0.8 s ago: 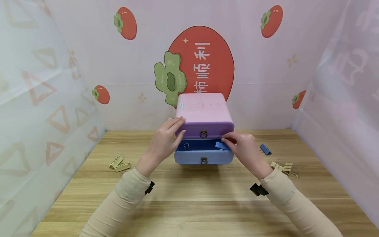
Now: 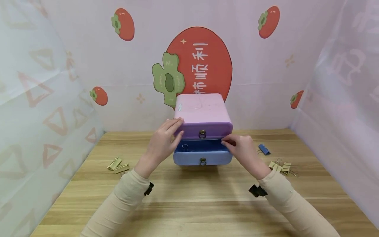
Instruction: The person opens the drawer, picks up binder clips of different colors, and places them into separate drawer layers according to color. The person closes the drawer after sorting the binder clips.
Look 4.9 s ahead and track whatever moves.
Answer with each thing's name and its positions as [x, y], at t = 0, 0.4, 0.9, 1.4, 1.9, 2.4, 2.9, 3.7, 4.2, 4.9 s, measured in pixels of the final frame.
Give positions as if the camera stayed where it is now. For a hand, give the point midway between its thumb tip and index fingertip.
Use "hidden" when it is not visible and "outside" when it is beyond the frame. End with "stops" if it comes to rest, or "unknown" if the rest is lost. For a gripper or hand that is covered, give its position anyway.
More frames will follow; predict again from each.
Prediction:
blue binder clip: [264, 149] [264, 149] [264, 149] [264, 149] [263, 150] [262, 150] [256, 143] [240, 143] [221, 145] [216, 146]
right hand: [220, 142] [246, 131] [260, 142] [263, 144] [265, 144] [265, 143] [257, 137] [242, 134] [222, 137] [215, 138]

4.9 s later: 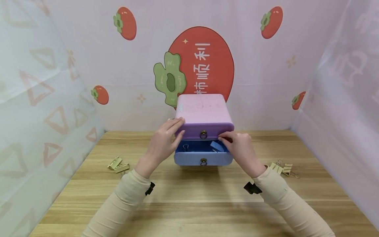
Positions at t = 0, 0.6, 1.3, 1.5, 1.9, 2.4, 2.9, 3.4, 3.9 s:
right hand: [216, 139] [213, 140] [217, 145] [213, 159] [207, 164] [208, 160] [212, 152] [220, 144] [216, 150]

